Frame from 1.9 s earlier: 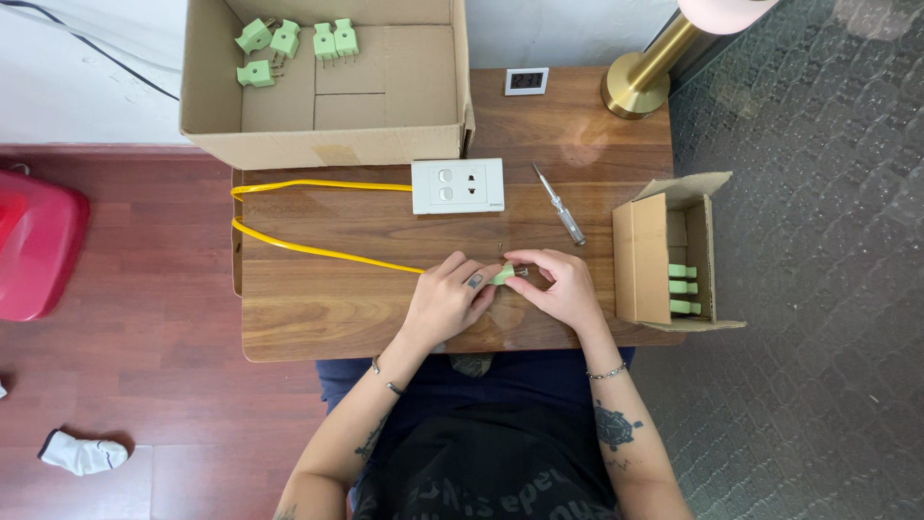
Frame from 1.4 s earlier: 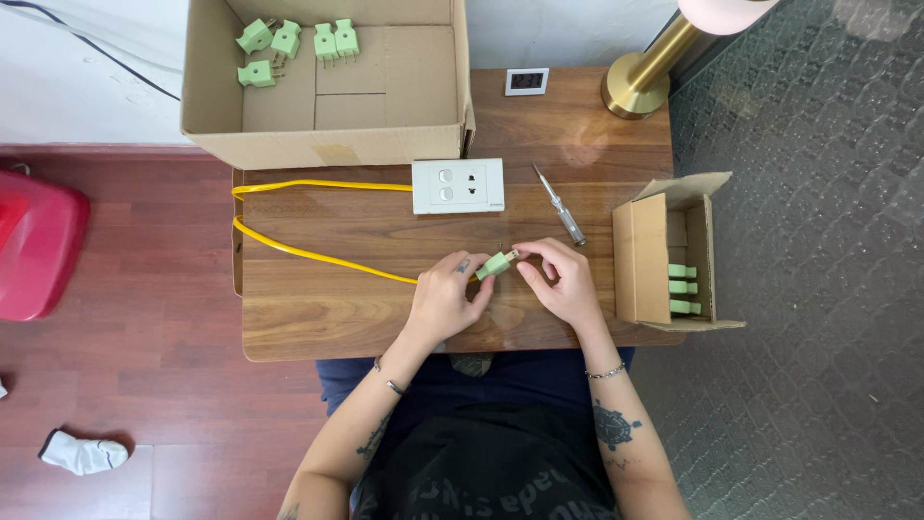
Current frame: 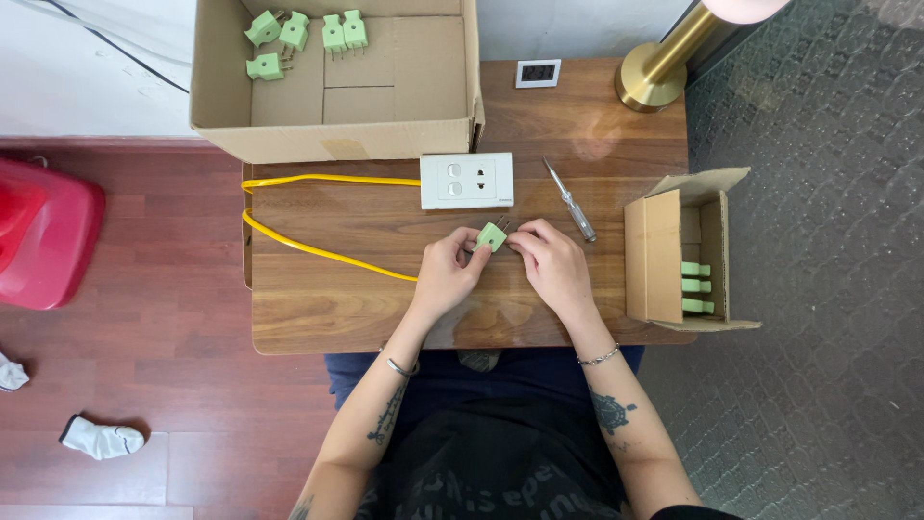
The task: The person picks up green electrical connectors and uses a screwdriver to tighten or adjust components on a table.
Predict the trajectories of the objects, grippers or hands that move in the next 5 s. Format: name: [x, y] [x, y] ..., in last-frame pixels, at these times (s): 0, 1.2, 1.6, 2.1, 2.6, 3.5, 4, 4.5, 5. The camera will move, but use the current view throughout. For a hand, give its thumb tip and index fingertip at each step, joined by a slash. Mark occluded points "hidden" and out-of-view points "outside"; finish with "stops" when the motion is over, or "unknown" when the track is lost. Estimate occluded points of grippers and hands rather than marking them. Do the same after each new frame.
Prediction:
clear-handled screwdriver: [572, 205] [572, 205] [572, 205] [572, 205] [567, 203] [568, 247] [544, 272] [536, 269] [534, 270]
right hand: [514, 241]/[509, 246] [508, 247]/[509, 251] [497, 249]/[504, 251] [496, 250]/[507, 249] [561, 228]/[571, 215] [566, 257]/[578, 257] [545, 277]/[551, 273] [536, 273]/[541, 269] [533, 275]/[538, 272]

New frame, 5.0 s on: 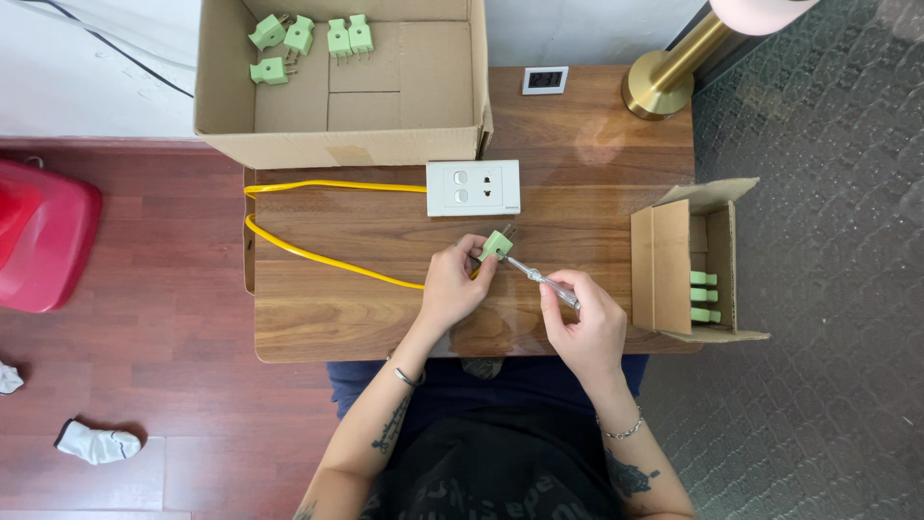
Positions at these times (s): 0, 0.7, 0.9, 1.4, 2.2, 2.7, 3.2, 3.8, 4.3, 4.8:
right hand: [543, 285]/[548, 283] [546, 282]/[548, 269] [549, 278]/[550, 267] [551, 282]/[555, 262] [548, 277]/[547, 265] [552, 284]/[552, 278] [548, 279]/[556, 278] [551, 280]/[558, 283] [550, 291]/[554, 281] [542, 283]/[557, 290]

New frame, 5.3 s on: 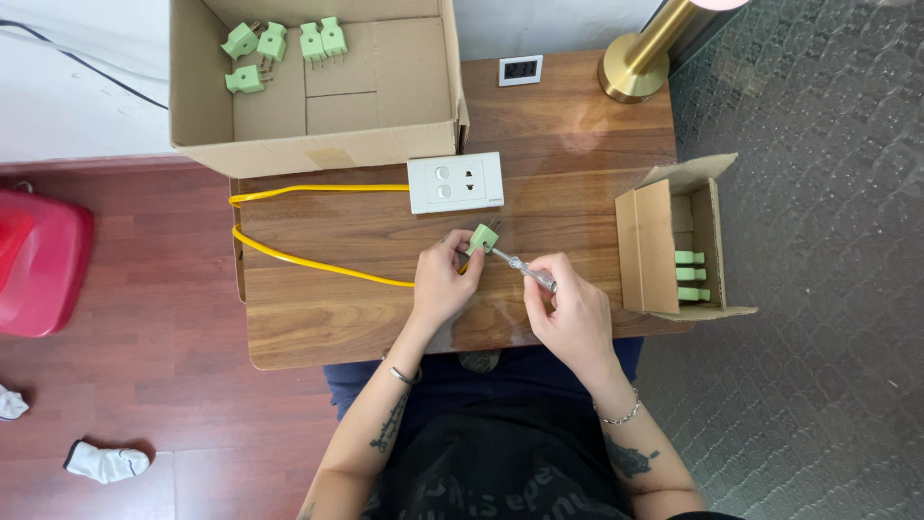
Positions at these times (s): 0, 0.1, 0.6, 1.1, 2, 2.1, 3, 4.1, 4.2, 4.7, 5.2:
clear-handled screwdriver: [525, 270] [525, 268] [527, 266] [530, 269] [528, 263] [529, 262] [521, 263] [548, 216] stops
right hand: [526, 281]/[531, 273] [526, 279]/[531, 274] [524, 266]/[541, 277] [536, 277]/[536, 268] [535, 277]/[535, 270] [534, 273]/[537, 269] [525, 267]/[538, 274] [551, 226]/[561, 227] [550, 226]/[560, 227] [548, 226]/[555, 223] [536, 241]/[531, 240]

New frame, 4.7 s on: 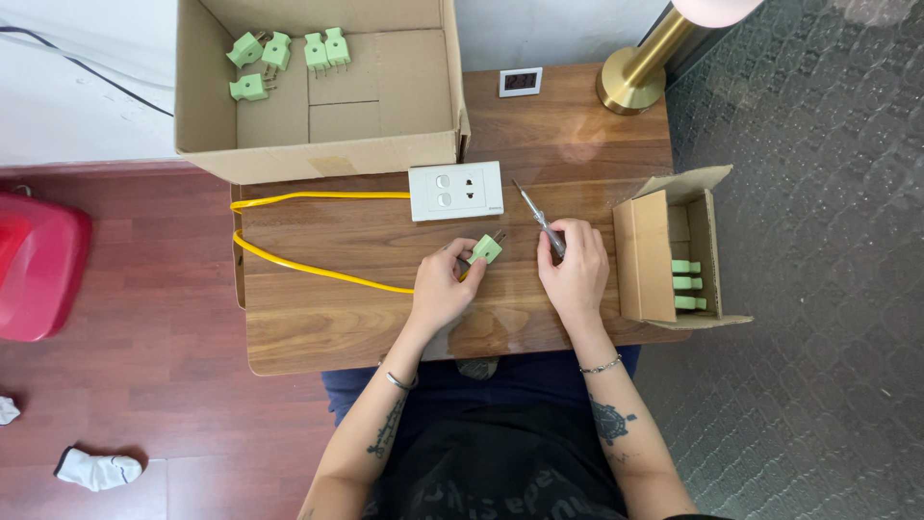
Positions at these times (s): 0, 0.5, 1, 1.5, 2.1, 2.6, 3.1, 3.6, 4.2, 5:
green two-pin plug: [485, 250] [487, 251] [486, 260] [489, 216] [482, 177] [473, 178] stops
yellow power cable: [310, 270] [311, 270] [311, 265] [317, 244] [314, 204] stops
left hand: [482, 265]/[481, 252] [480, 266]/[482, 255] [486, 271]/[482, 267] [480, 263]/[490, 255] [453, 203]/[440, 187] [455, 203]/[440, 183] [455, 201]/[442, 180] [453, 203]/[442, 183] [452, 203]/[440, 183] [441, 194]/[418, 172]
right hand: [546, 235]/[553, 232] [535, 250]/[531, 249] [490, 266]/[483, 258] [494, 216]/[486, 207] [471, 182]/[478, 167] [461, 188]/[476, 170] stops

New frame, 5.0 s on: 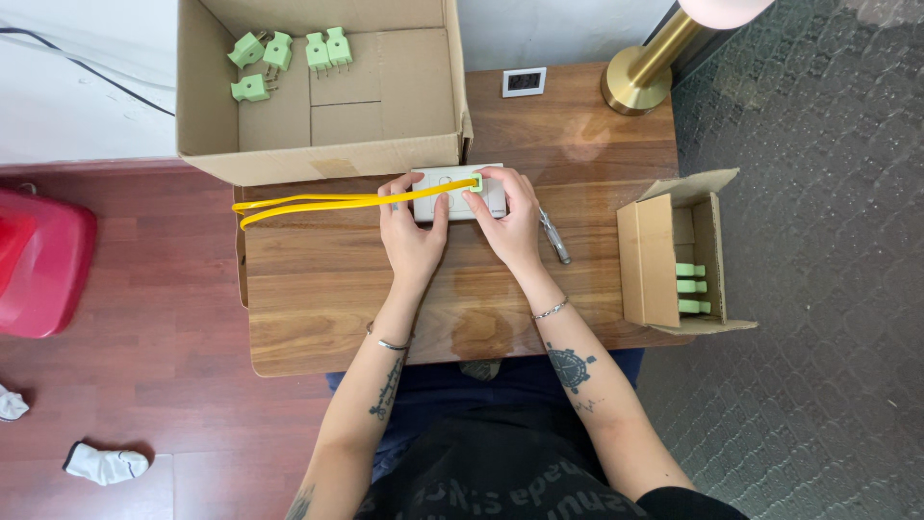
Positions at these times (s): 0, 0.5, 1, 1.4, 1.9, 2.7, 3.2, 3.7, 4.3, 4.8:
left hand: [444, 197]/[420, 175] [443, 197]/[424, 179] [436, 196]/[428, 179] [463, 208]/[445, 179] stops

